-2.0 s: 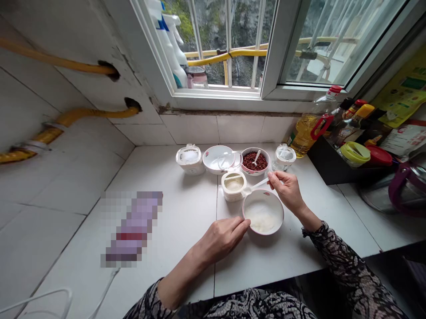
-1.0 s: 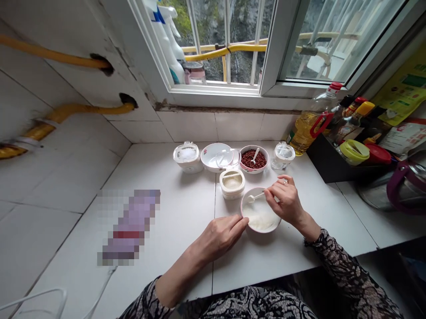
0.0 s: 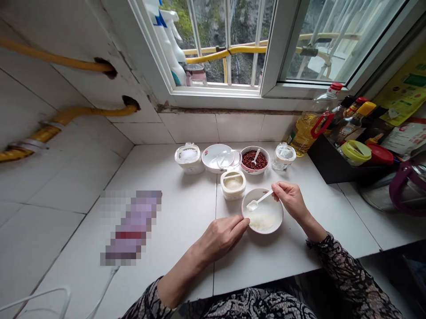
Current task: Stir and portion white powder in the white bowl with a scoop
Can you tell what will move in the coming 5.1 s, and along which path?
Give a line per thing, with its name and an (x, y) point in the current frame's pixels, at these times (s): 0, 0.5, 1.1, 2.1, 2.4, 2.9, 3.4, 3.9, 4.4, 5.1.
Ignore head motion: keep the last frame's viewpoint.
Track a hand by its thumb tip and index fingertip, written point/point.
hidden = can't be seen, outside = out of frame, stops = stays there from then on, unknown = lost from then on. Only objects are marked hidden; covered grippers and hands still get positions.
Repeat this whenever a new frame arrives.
small white plastic scoop: (260, 200) (250, 174) (257, 194) (257, 202) (257, 202) (259, 196) (249, 179) (244, 183) (257, 198) (262, 198)
right hand: (271, 183)/(275, 199) (263, 165)/(263, 176) (269, 183)/(272, 195) (268, 187)/(272, 202) (268, 186)/(273, 201) (269, 181)/(274, 196) (262, 167)/(263, 181) (253, 182)/(254, 189) (263, 188)/(268, 198) (272, 182)/(275, 196)

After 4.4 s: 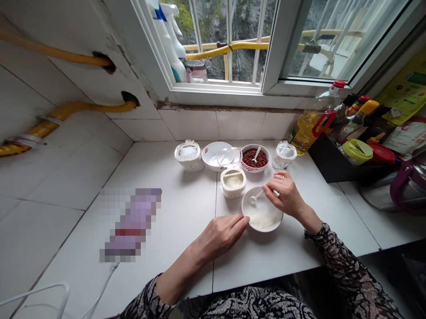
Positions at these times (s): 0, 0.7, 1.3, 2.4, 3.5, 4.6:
small white plastic scoop: (258, 196) (262, 197) (263, 199) (265, 192) (253, 176) (255, 203)
right hand: (263, 186)/(268, 197) (272, 180)/(276, 194) (272, 181)/(277, 195) (274, 180)/(278, 190) (265, 174)/(263, 183) (260, 190)/(266, 201)

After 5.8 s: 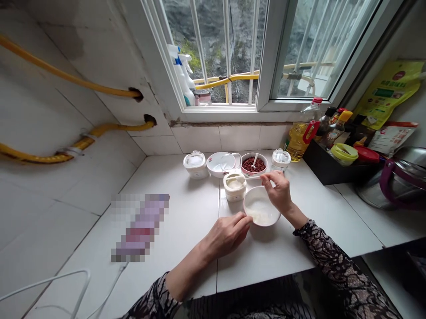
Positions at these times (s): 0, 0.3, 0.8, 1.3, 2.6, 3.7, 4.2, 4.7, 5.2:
small white plastic scoop: (252, 177) (251, 178) (256, 200) (260, 194) (257, 186) (260, 193) (258, 197) (260, 190) (250, 182)
right hand: (261, 175)/(260, 183) (264, 177)/(263, 184) (259, 189)/(265, 198) (266, 180)/(270, 191) (267, 176)/(269, 187) (266, 182)/(271, 192) (264, 182)/(269, 194) (268, 176)/(273, 189) (260, 174)/(261, 184)

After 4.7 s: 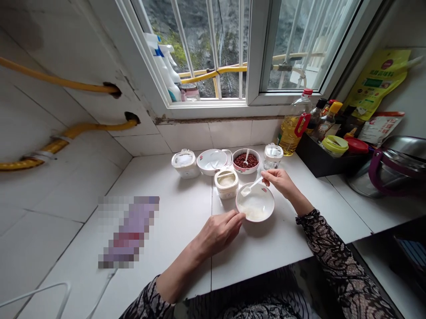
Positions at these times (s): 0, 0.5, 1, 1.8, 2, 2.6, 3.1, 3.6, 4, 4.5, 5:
small white plastic scoop: (252, 186) (242, 178) (237, 178) (249, 197) (251, 192) (254, 189) (254, 189) (253, 190) (252, 191) (250, 193) (248, 195)
right hand: (259, 171)/(266, 184) (252, 170)/(254, 180) (244, 177)/(245, 182) (252, 184)/(262, 194) (256, 176)/(265, 188) (259, 173)/(267, 186) (260, 174)/(270, 185) (259, 175)/(267, 187) (258, 177)/(265, 189) (256, 177)/(266, 189) (252, 181)/(261, 193)

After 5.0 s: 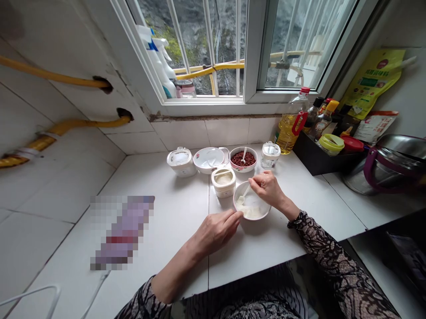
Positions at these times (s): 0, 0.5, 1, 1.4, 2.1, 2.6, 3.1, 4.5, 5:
small white plastic scoop: (245, 193) (249, 189) (238, 168) (240, 172) (247, 193) (248, 187) (242, 177) (244, 194) (246, 191)
right hand: (249, 179)/(259, 191) (253, 172)/(261, 185) (248, 164)/(247, 174) (253, 166)/(253, 176) (251, 180)/(259, 192) (254, 172)/(260, 184) (252, 167)/(254, 179) (250, 183)/(254, 192) (252, 178)/(258, 192)

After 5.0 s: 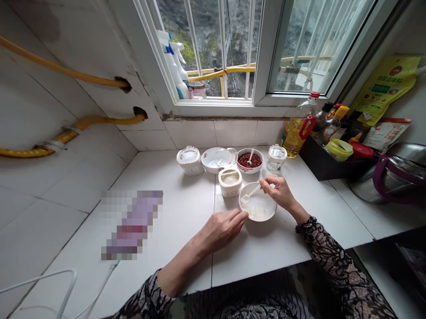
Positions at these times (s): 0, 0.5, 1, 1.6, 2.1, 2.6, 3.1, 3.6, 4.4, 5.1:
small white plastic scoop: (252, 192) (251, 195) (253, 193) (252, 182) (238, 176) (253, 190) (253, 192) (253, 191) (253, 184) (251, 167)
right hand: (258, 180)/(263, 194) (256, 182)/(263, 195) (260, 178)/(265, 192) (262, 169)/(265, 183) (246, 173)/(247, 178) (259, 178)/(264, 188) (260, 177)/(265, 190) (259, 176)/(263, 189) (261, 170)/(265, 183) (264, 156)/(261, 170)

